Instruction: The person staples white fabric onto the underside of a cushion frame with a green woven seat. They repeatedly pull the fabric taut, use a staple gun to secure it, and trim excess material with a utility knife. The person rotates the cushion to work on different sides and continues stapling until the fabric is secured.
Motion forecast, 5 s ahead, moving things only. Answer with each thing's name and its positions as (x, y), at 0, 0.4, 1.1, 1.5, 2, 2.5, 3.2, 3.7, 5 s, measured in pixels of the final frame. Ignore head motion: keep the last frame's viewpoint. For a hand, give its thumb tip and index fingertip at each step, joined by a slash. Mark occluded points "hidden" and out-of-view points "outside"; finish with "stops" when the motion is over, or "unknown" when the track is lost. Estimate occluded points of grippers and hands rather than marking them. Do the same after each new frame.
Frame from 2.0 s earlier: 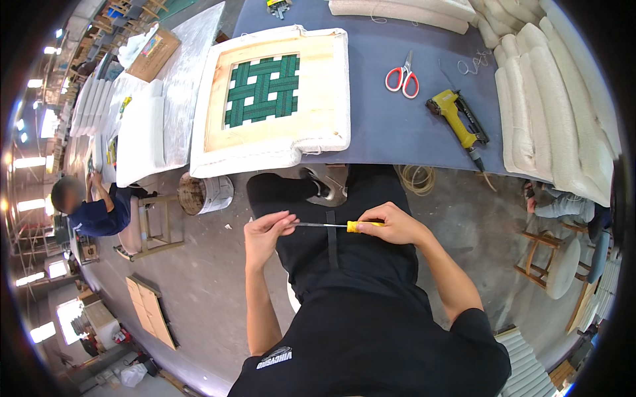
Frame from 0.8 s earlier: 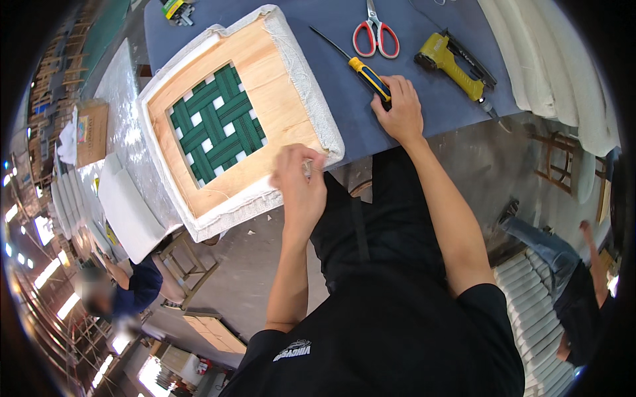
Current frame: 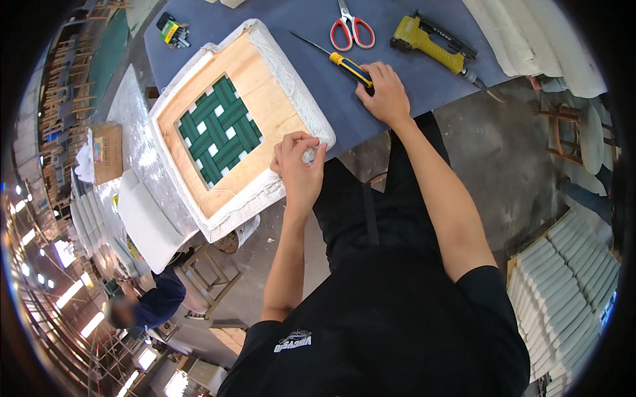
yellow-handled screwdriver: (337, 59) (340, 53) (368, 132) (355, 132) (380, 66) (359, 68) (353, 66) stops
left hand: (324, 146)/(317, 143) (324, 150)/(320, 146) (268, 152)/(255, 140) (270, 153)/(259, 143) (319, 144)/(313, 139) (322, 136)/(318, 140) (308, 130)/(299, 138) (308, 156)/(309, 141) (308, 158)/(316, 141)
right hand: (358, 84)/(360, 66) (357, 75)/(363, 65) (324, 140)/(321, 128) (321, 138)/(316, 122) (363, 76)/(372, 71) (366, 83)/(374, 71) stops

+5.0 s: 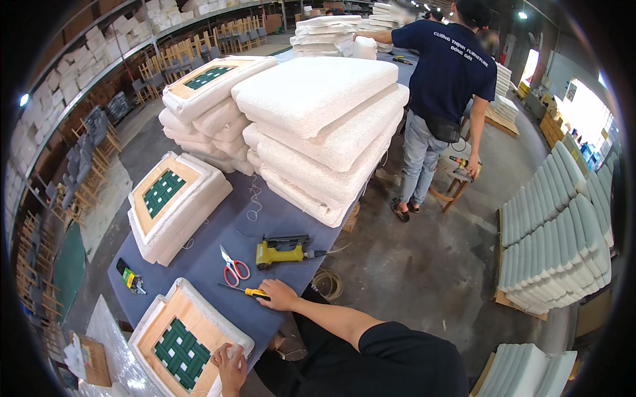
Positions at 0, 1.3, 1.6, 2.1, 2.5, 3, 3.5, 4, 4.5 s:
yellow-handled screwdriver: (247, 292) (248, 292) (248, 292) (248, 292) (246, 291) (247, 292) (263, 268) (220, 338) (233, 333)
left hand: (244, 358)/(243, 345) (246, 351)/(244, 336) (246, 350)/(243, 337) (245, 352)/(241, 340) (243, 358)/(239, 347) (254, 360)/(251, 348) (244, 349)/(240, 338) (228, 350)/(223, 342) (233, 346)/(228, 339)
right hand: (256, 300)/(259, 291) (254, 298)/(257, 288) (253, 298)/(256, 287) (253, 299)/(257, 289) (255, 299)/(258, 289) (264, 297)/(265, 287) (274, 269)/(272, 266) (221, 331)/(216, 321) (243, 333)/(238, 324)

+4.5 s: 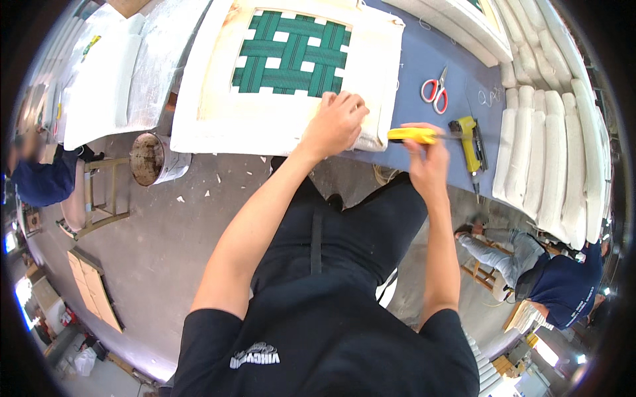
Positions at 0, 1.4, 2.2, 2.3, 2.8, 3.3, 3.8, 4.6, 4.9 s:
white cushion frame with green webbing: (290, 69) (290, 69) (290, 69) (290, 69) (284, 14) (283, 19) (298, 63) (312, 66) (312, 66)
yellow-handled screwdriver: (427, 136) (416, 118) (429, 119) stops
yellow pneumatic staple gun: (469, 142) (469, 142) (469, 142) (469, 142) (469, 142) (469, 142) (469, 142) (458, 169) (429, 149)
left hand: (357, 121)/(366, 112) (369, 137)/(372, 133) (367, 144)/(370, 139) (367, 144)/(370, 139) (358, 40)/(344, 33) (346, 41)/(334, 34) (367, 123)/(364, 118) (379, 138)/(379, 133) (380, 138)/(380, 132)
right hand: (405, 138)/(410, 127) (411, 129)/(424, 120) (350, 153)/(362, 136) (346, 153)/(357, 136) (342, 96)/(349, 59) (316, 86)/(339, 51) (417, 164)/(418, 151) (447, 173)/(450, 144) (429, 160)/(416, 125)

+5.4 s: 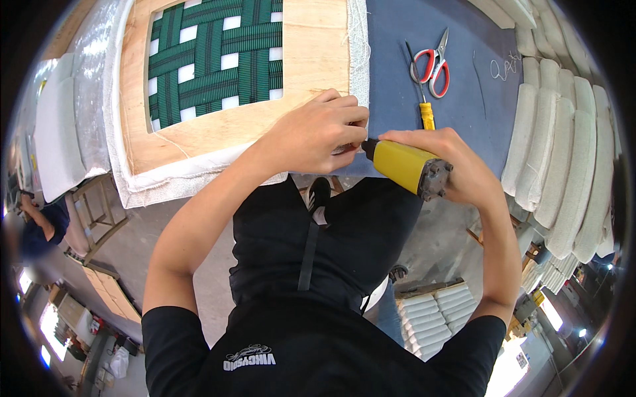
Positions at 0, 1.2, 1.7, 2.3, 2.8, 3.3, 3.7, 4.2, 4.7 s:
white cushion frame with green webbing: (234, 77) (234, 77) (234, 77) (214, 114) (199, 124) (199, 119) (203, 99) (198, 103) (198, 105)
yellow-handled screwdriver: (425, 107) (425, 107) (425, 107) (425, 107) (425, 107) (425, 107) (425, 107) (425, 107) (406, 176)
yellow pneumatic staple gun: (407, 167) (382, 197) (383, 196) (411, 248) (352, 254) (338, 235) (478, 122) (462, 116) (480, 176)
left hand: (351, 152)/(348, 145) (360, 146)/(358, 141) (368, 138)/(361, 136) (283, 254)/(284, 254) (300, 200)/(288, 212) (296, 196)/(299, 210) (302, 192)/(278, 183) (293, 186)/(270, 170) (290, 190)/(275, 161)
right hand: (423, 181)/(384, 137) (357, 195)/(375, 169) (355, 193)/(363, 176) (383, 247)/(403, 211) (354, 246)/(334, 215) (347, 230)/(324, 201) (458, 130)/(468, 102) (435, 108)/(444, 81) (391, 181)/(402, 156)

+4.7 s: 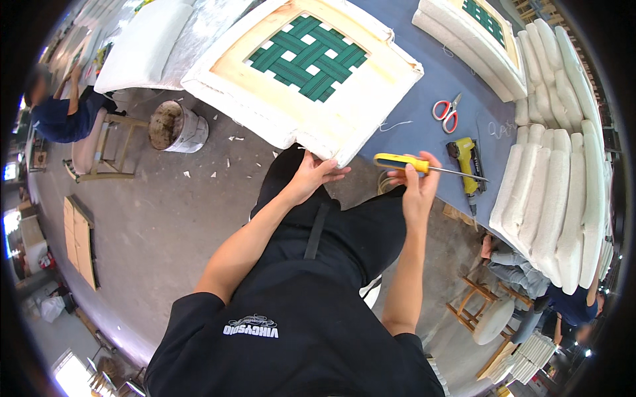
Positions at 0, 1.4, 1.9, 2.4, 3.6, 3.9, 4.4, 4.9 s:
white cushion frame with green webbing: (304, 71) (308, 70) (296, 72) (255, 79) (342, 68) stops
yellow-handled screwdriver: (421, 166) (445, 160) (433, 146) (425, 131) (393, 197) (380, 220) (391, 214) (386, 220)
left hand: (334, 158)/(327, 140) (346, 157)/(331, 140) (277, 156)/(269, 139) (188, 149)/(186, 139) (363, 152)/(357, 146) (357, 109)/(354, 103) (351, 97)/(358, 81) (357, 108)/(363, 91)
right hand: (412, 160)/(421, 149) (443, 148)/(443, 153) (436, 115)/(440, 112) (316, 97)/(337, 90) (385, 211)/(392, 204) (373, 235)/(384, 227) (387, 233)/(399, 211) (378, 234)/(386, 217)

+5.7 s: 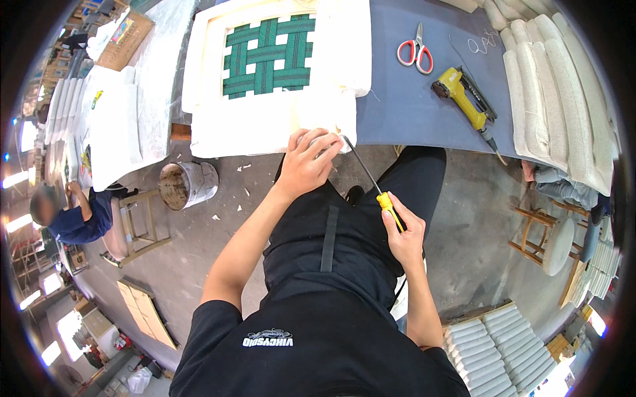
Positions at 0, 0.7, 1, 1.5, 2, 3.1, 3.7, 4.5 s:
yellow-handled screwdriver: (384, 199) (383, 199) (385, 197) (383, 198) (377, 199) (334, 221) (418, 125) (410, 67)
left hand: (325, 156)/(340, 144) (327, 155)/(340, 143) (327, 155)/(341, 142) (325, 155)/(341, 143) (325, 155)/(340, 143) (266, 173)/(274, 155) (286, 179)/(285, 165) (220, 89)/(200, 85)
right hand: (383, 211)/(388, 193) (382, 211)/(387, 194) (386, 210)/(390, 192) (384, 210)/(387, 194) (384, 210)/(376, 199) (352, 214)/(337, 236) (428, 135)/(417, 136) (331, 152)/(335, 125)

